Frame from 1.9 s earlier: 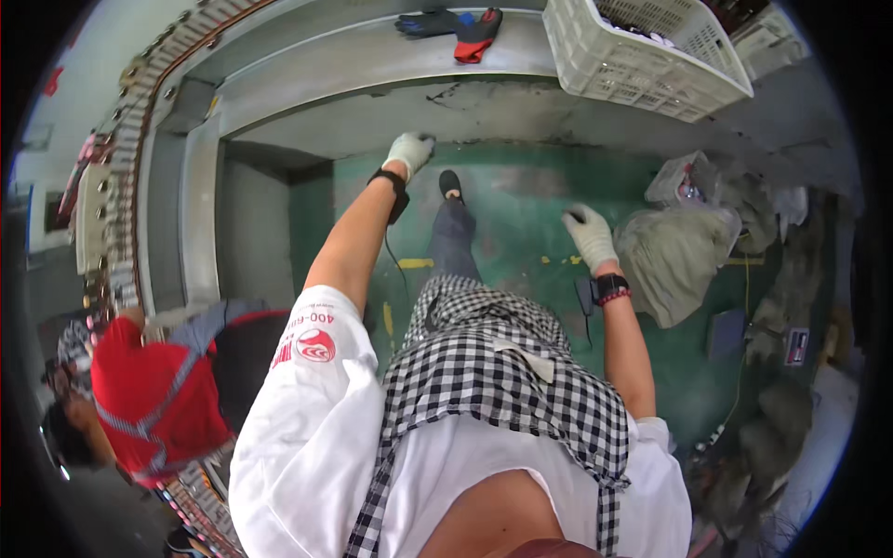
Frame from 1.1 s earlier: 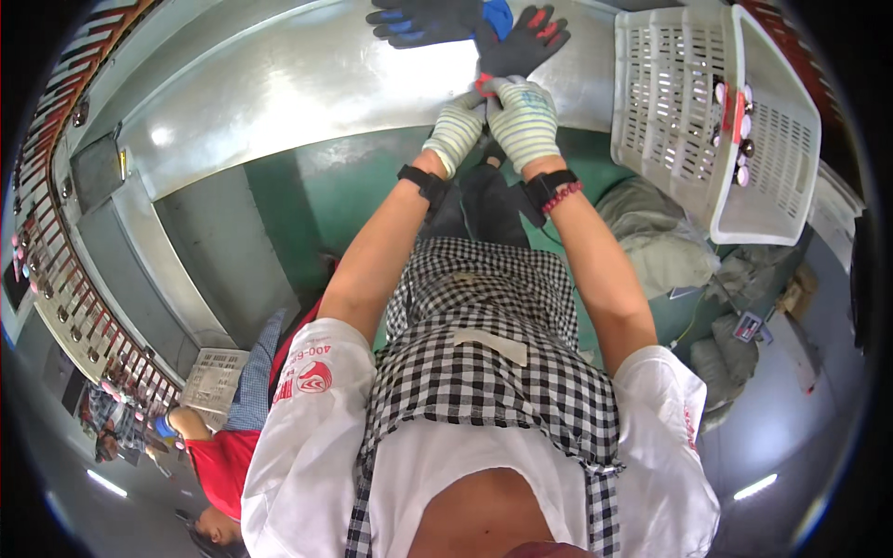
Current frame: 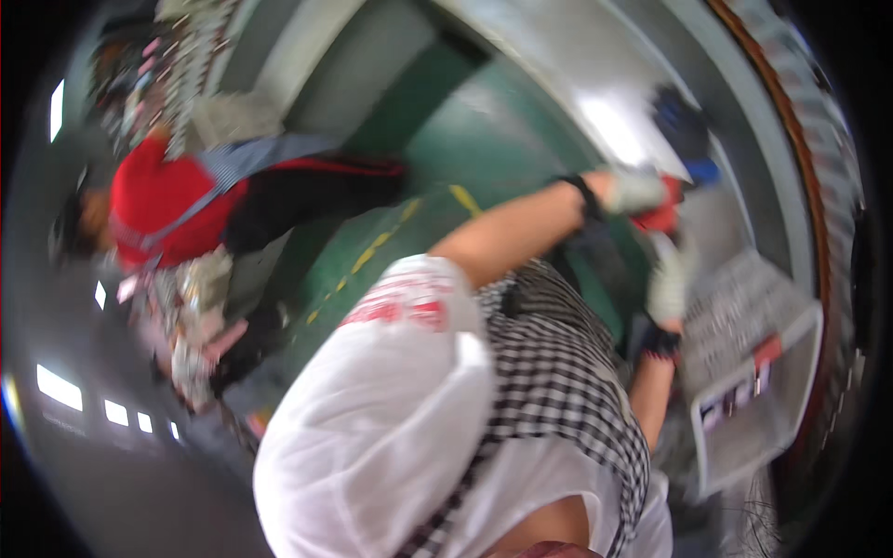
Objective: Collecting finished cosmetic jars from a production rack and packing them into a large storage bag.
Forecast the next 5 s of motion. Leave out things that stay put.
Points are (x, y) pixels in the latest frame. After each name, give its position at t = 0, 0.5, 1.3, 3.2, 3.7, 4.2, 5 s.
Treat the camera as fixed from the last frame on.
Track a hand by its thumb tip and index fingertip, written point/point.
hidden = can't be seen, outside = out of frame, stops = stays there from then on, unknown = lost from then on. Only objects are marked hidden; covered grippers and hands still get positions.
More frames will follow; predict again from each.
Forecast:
white plastic basket: (746, 370) (746, 370) (749, 364) (653, 176) (653, 176) (664, 196) (706, 208)
red and black work glove: (661, 206) (680, 193) hidden (770, 39) (772, 125) (777, 151) (755, 15)
blue and black work glove: (684, 133) (684, 133) (684, 133) hidden hidden (716, 192) (660, 352)
left hand: (666, 205)/(672, 212) (668, 198)/(689, 159) unknown
right hand: (656, 229)/(660, 213) (620, 234)/(621, 219) (724, 356)/(729, 351) (741, 318)/(752, 317) (725, 218)/(738, 210) (734, 208)/(735, 200) (650, 357)/(642, 348)

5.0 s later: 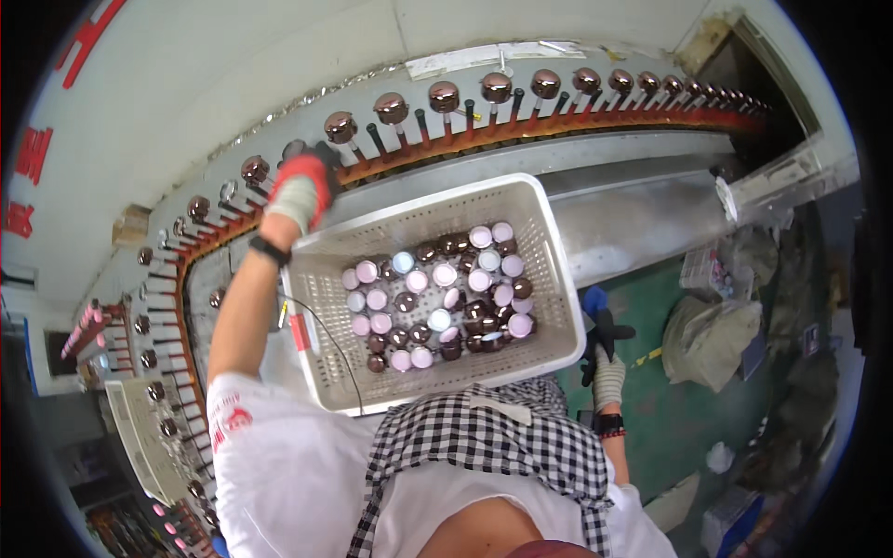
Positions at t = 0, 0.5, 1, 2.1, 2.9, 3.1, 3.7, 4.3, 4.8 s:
white plastic basket: (433, 296) (433, 296) (442, 288) (514, 259) (517, 257) (518, 256) (520, 259) (530, 261) (559, 255)
red and black work glove: (307, 174) (339, 155) (393, 173) (546, 93) (580, 124) (606, 112) (666, 64) (698, 83) (639, 118)
blue and black work glove: (601, 328) (588, 277) (577, 273) (622, 243) (593, 244) (590, 247) (574, 254) (570, 251) (643, 241)
shiny bronze jar: (391, 107) (391, 107) (420, 173) hidden hidden hidden hidden hidden hidden
left hand: (333, 181)/(333, 156) (369, 155)/(371, 137) (424, 193)/(431, 161) (575, 138)/(594, 96) (598, 126)/(588, 121) (616, 142)/(619, 130) (674, 94)/(679, 72) (704, 103)/(703, 95) (663, 157)/(655, 142)
right hand: (602, 341)/(594, 347) (593, 303)/(597, 293) (578, 302)/(579, 294) (615, 270)/(622, 259) (606, 268)/(610, 257) (607, 275)/(613, 264) (605, 277)/(606, 265) (611, 282)/(606, 274) (656, 264)/(654, 254)

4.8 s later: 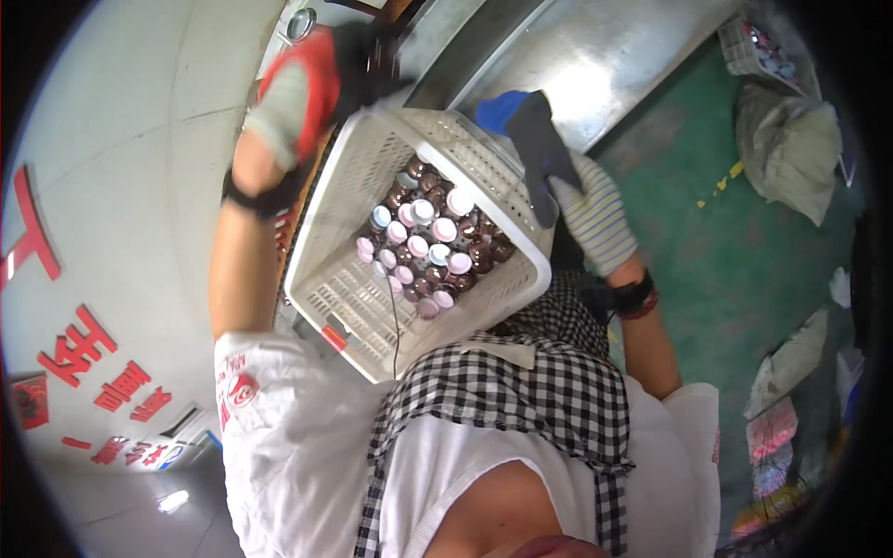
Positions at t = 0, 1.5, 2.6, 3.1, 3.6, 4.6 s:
white plastic basket: (419, 240) (392, 266) (392, 266) (392, 266) (392, 266) (401, 237)
red and black work glove: (335, 73) (359, 297) (356, 319) (392, 307) (402, 337) (334, 277)
blue and black work glove: (530, 142) (397, 288) (350, 261) (339, 281) (368, 284) (244, 228)
left hand: (415, 68)/(417, 30) (347, 283)/(375, 268) (370, 309)/(366, 310) (405, 302)/(404, 303) (424, 345)/(416, 343) (340, 263)/(311, 255)
right hand: (550, 178)/(555, 152) (404, 295)/(421, 290) (402, 243)/(386, 242) (339, 297)/(313, 288) (371, 265)/(345, 256) (247, 247)/(231, 226)

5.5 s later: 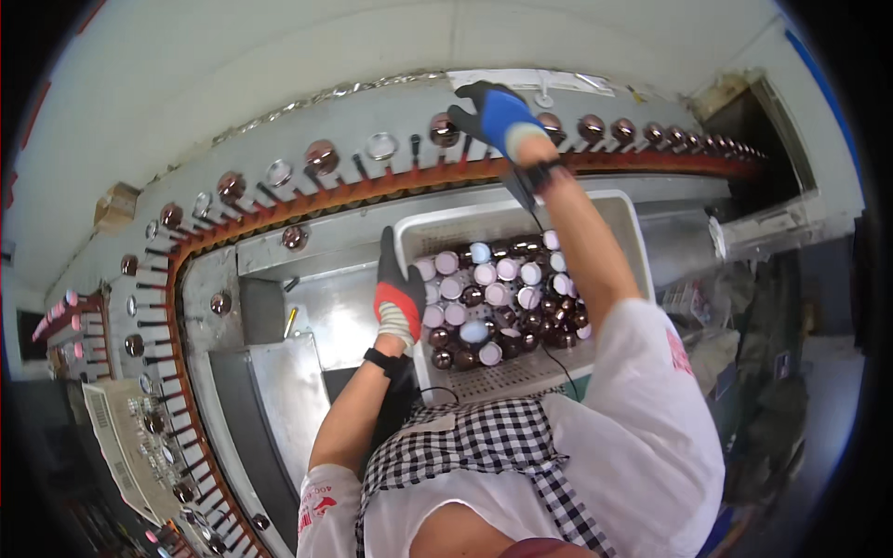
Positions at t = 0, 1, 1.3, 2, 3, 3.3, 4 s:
white plastic basket: (519, 297) (530, 291) (533, 288) (515, 296) (519, 289) (530, 286) (543, 324)
red and black work glove: (398, 286) (385, 281) (383, 277) (369, 293) (361, 285) (391, 260) (510, 256)
blue and black work glove: (495, 116) (485, 130) (556, 111) (587, 203) (639, 143) (602, 226) (541, 228)
left hand: (410, 268)/(387, 229) (402, 266)/(379, 226) (398, 259)/(375, 218) (388, 264)/(368, 257) (374, 286)/(369, 279) (413, 245)/(394, 238) (546, 257)/(536, 250)
right hand: (454, 111)/(460, 91) (465, 144)/(465, 144) (524, 107)/(526, 87) (565, 211)/(555, 197) (622, 140)/(618, 141) (572, 225)/(557, 214) (509, 241)/(492, 235)

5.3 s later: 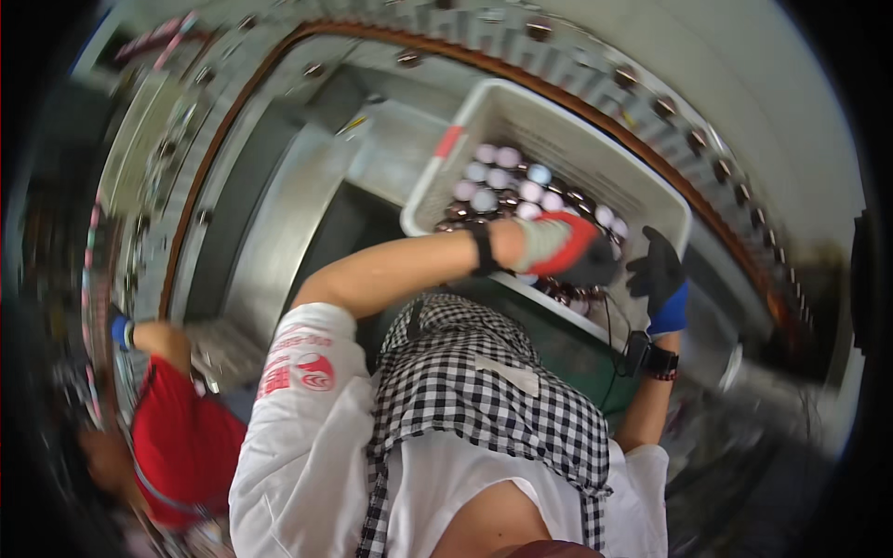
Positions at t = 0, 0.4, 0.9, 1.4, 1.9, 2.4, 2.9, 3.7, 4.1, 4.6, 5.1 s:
white plastic basket: (547, 209) (571, 224) (564, 237) (562, 239) (560, 230) (571, 244) (580, 257) (602, 274) (606, 266) (590, 255) (602, 263)
red and black work glove: (576, 248) (583, 119) (606, 65) (545, 33) (584, 43) (635, 91) (667, 118) (658, 97) (598, 203) (698, 160) (659, 204)
blue and black work glove: (661, 283) (623, 361) (607, 364) (606, 374) (614, 359) (610, 367) (611, 366) (625, 337) (634, 334) (627, 379) (628, 383)
shiny bronze jar: hidden (651, 98) (651, 98) (651, 98) (587, 54) hidden hidden hidden hidden hidden hidden
shiny bronze jar: hidden (687, 134) (687, 134) (687, 134) (687, 134) (635, 103) hidden hidden hidden hidden hidden
left hand: (600, 280)/(593, 274) (605, 153)/(605, 145) (611, 95)/(613, 83) (561, 65)/(558, 51) (607, 93)/(606, 81) (639, 131)/(638, 120) (674, 155)/(679, 146) (664, 130)/(673, 134) (589, 227)/(603, 232) (707, 199)/(720, 189) (670, 235)/(685, 225)
right hand: (654, 244)/(643, 237) (635, 330)/(642, 331) (621, 336)/(623, 339) (621, 346)/(624, 347) (625, 342)/(626, 344) (625, 346)/(625, 348) (621, 346)/(618, 348) (625, 331)/(623, 331) (632, 322)/(632, 324) (639, 346)/(641, 348) (642, 350)/(642, 353)

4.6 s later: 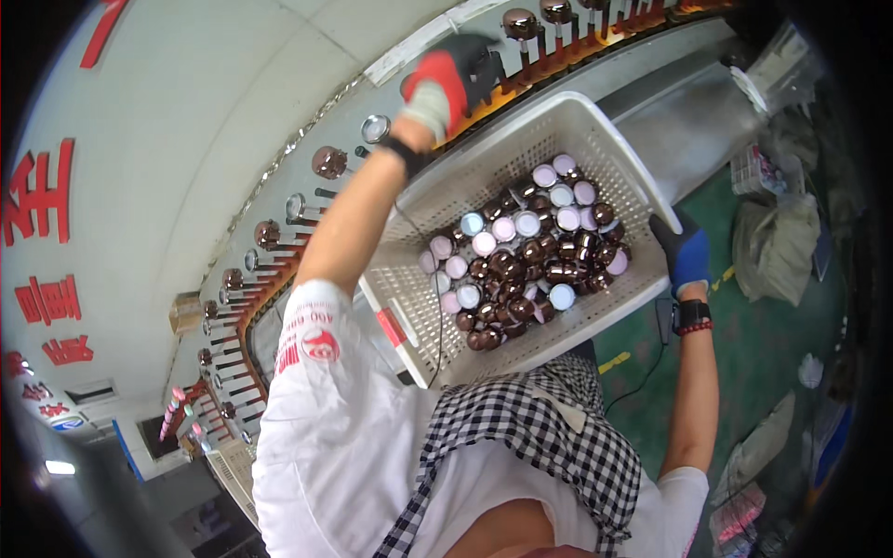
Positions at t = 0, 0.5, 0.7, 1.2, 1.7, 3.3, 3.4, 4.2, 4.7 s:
white plastic basket: (519, 244) (529, 240) (528, 239) (537, 241) (538, 249) (519, 257) (518, 258) (522, 248) (525, 262)
red and black work glove: (453, 77) (486, 152) (466, 28) (496, 83) (511, 112) (397, 330) (397, 335) (394, 327) (402, 318)
blue and black work glove: (682, 251) (684, 256) (680, 251) (681, 257) (675, 249) (431, 88) (434, 109) outside (624, 166)
shiny bronze jar: hidden hidden hidden hidden hidden (525, 7) (525, 7) outside hidden
left hand: (502, 77)/(496, 52) (527, 149)/(525, 120) (506, 28)/(501, 19) (548, 87)/(549, 66) (546, 128)/(554, 106) (401, 305)/(400, 302) (400, 305)/(400, 302) (401, 299)/(399, 301) (407, 296)/(403, 294)
right hand: (654, 220)/(661, 212) (658, 221)/(665, 216) (652, 218)/(660, 211) (654, 220)/(661, 215) (654, 220)/(660, 217) (408, 106)/(410, 95) (420, 125)/(422, 114) outside (590, 177)/(574, 161)

